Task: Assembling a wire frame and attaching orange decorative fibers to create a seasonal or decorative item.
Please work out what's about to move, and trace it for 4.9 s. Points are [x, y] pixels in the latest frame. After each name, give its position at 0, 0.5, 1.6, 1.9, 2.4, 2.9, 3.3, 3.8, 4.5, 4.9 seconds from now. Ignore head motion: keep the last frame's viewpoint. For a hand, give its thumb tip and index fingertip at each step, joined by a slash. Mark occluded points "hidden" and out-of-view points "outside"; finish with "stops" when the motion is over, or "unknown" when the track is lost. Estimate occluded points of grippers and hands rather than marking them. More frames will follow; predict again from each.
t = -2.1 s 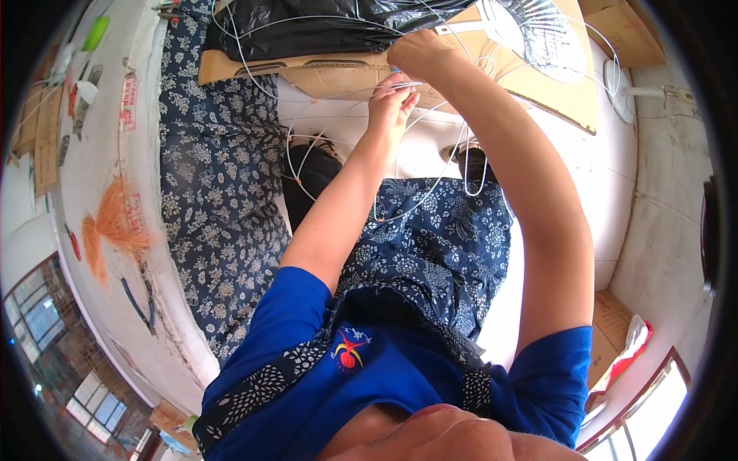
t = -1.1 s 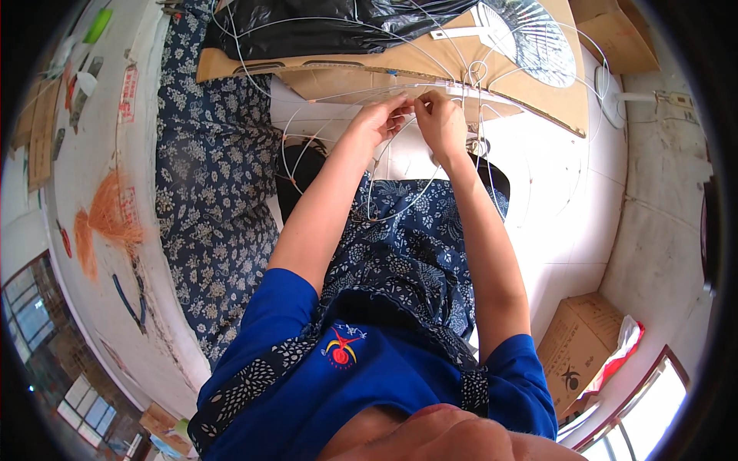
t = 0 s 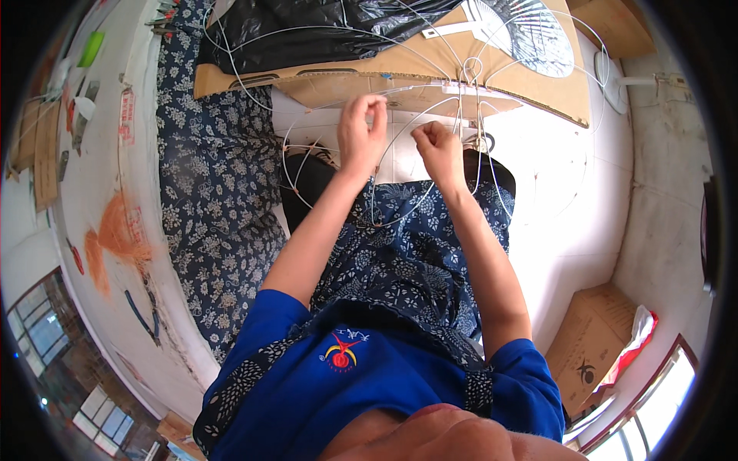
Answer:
thin orange fiber strand: [394, 120] [393, 101] [398, 93] [404, 91] [398, 94] [394, 86] [393, 86] [392, 83] [381, 102] [407, 119]
left hand: [383, 105]/[384, 105] [383, 84]/[379, 103] [402, 83]/[413, 73] [401, 96]/[417, 87] [397, 68]/[399, 56] [369, 59]/[361, 52] [366, 59]/[359, 53] [367, 55]/[364, 47] [367, 96]/[370, 76] [405, 123]/[410, 120]
right hand: [414, 130]/[416, 133] [401, 114]/[402, 118] [405, 102]/[402, 110] [409, 95]/[404, 105] [409, 117]/[401, 121] [405, 122]/[398, 125] [406, 121]/[398, 123] [405, 119]/[398, 121] [409, 100]/[395, 104] [401, 99]/[395, 101]

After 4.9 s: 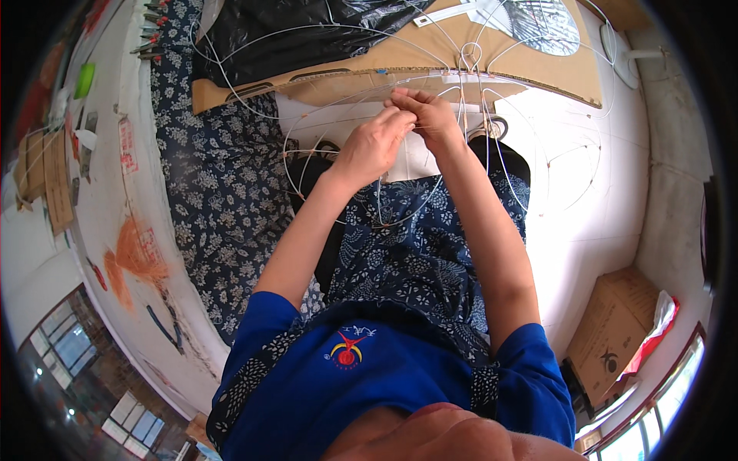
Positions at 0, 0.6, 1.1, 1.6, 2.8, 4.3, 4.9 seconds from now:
thin orange fiber strand: [406, 113] [393, 94] [389, 95] [395, 95] [396, 89] [402, 114] [410, 93]
left hand: [403, 119]/[409, 114] [392, 81]/[401, 80] [389, 82]/[396, 81] [390, 81]/[397, 81] [394, 78]/[388, 94] [407, 130]/[403, 125] [401, 96]/[403, 93]
right hand: [398, 93]/[393, 96] [394, 104]/[394, 90] [392, 106]/[389, 90] [400, 107]/[394, 94] [407, 111]/[408, 106] [400, 100]/[400, 100] [413, 98]/[415, 95]

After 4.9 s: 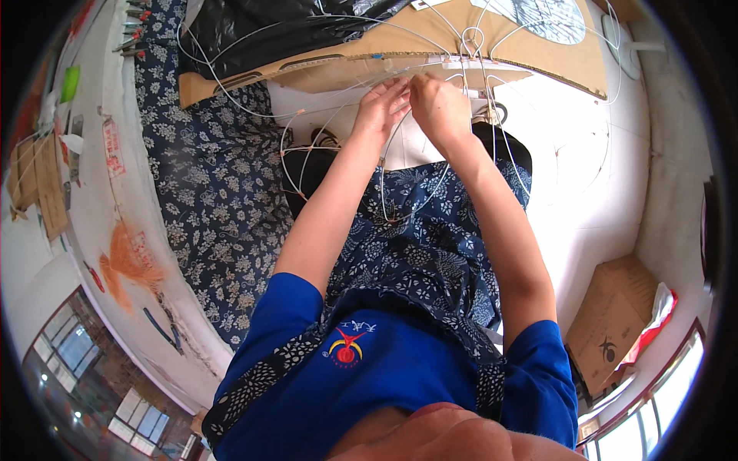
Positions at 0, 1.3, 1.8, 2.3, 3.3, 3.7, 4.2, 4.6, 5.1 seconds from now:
thin orange fiber strand: [411, 78] [408, 89] [418, 69] [402, 67] [401, 66] [400, 67] [407, 85] [406, 89] [392, 69]
left hand: [400, 81]/[403, 79] [403, 84]/[415, 80] [402, 78]/[416, 82] [391, 77]/[401, 78] [404, 67]/[405, 70] [399, 67]/[400, 67] [398, 79]/[409, 77] [405, 77]/[411, 78] [403, 65]/[403, 64]
right hand: [414, 83]/[415, 80] [415, 107]/[417, 101] [429, 70]/[430, 71] [405, 56]/[408, 58] [397, 56]/[422, 66] [397, 66]/[412, 71] [412, 93]/[411, 86] [408, 100]/[417, 95] [390, 59]/[412, 64]

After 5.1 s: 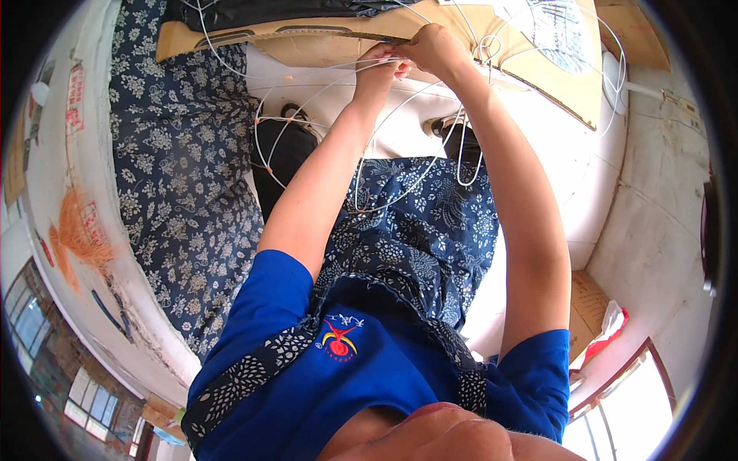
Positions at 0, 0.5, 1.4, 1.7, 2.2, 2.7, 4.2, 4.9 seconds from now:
thin orange fiber strand: [394, 55] [406, 59] [415, 54] [398, 56] [406, 60] [411, 74] [408, 55] [405, 54]
left hand: [405, 54]/[405, 53] [402, 69]/[406, 69] [408, 65]/[410, 69] [409, 58]/[411, 58] [406, 69]/[409, 67] [403, 68]/[412, 69] [411, 69]/[411, 67] [400, 64]/[403, 57]
right hand: [396, 45]/[416, 55] [411, 58]/[413, 62] [425, 47]/[424, 54] [399, 50]/[418, 61] [410, 58]/[411, 59] [414, 89]/[415, 80] [413, 49]/[411, 56] [413, 46]/[409, 52]

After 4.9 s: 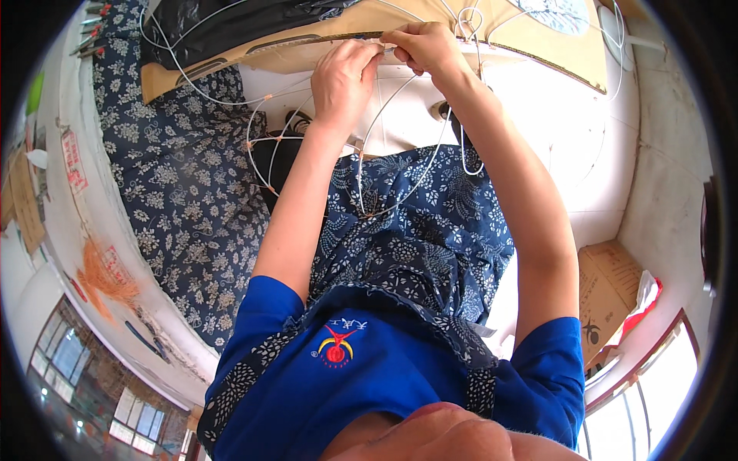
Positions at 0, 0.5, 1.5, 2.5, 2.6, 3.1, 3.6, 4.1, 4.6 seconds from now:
left hand: [378, 58]/[379, 50] [379, 54]/[376, 49] [376, 55]/[373, 49] [388, 61]/[391, 65] [383, 53]/[388, 54] [383, 53]/[385, 52] [381, 60]/[391, 62] [386, 67]/[395, 66] [389, 68]/[398, 67]
right hand: [387, 35]/[386, 42] [383, 38]/[385, 46] [388, 54]/[392, 51] [397, 45]/[405, 44] [405, 56]/[405, 50] [381, 42]/[389, 47] [396, 70]/[401, 65] [395, 31]/[401, 29] [379, 33]/[388, 31]

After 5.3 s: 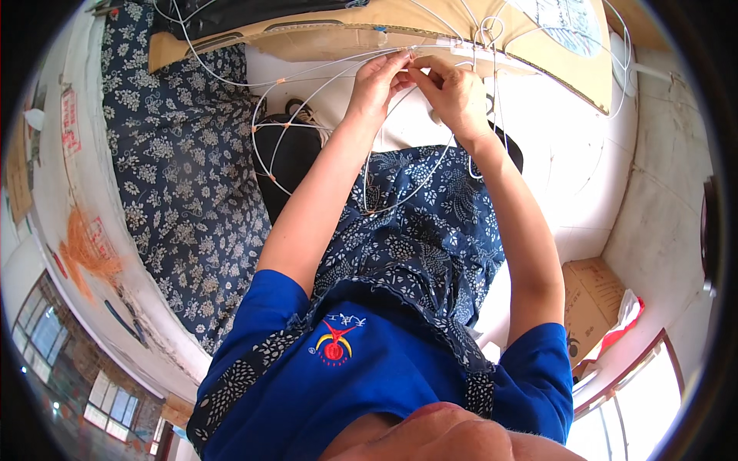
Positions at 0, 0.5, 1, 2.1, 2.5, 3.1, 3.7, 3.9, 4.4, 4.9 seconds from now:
thin orange fiber strand: [408, 61] [408, 44] [396, 46] [410, 56] [411, 57] [413, 60] [413, 38] [395, 42] [406, 39] [409, 41]
left hand: [400, 56]/[410, 57] [404, 52]/[406, 56] [397, 43]/[397, 44] [402, 54]/[410, 52] [400, 52]/[411, 53] [410, 55]/[413, 56] [406, 53]/[403, 54] [407, 44]/[402, 45] [406, 50]/[406, 52] [406, 59]/[412, 58]
right hand: [415, 73]/[416, 67] [413, 36]/[420, 39] [399, 40]/[409, 50] [419, 65]/[423, 61] [418, 66]/[423, 63] [420, 72]/[425, 70] [420, 32]/[427, 31] [400, 33]/[416, 38] [405, 32]/[415, 38] [413, 36]/[416, 38]

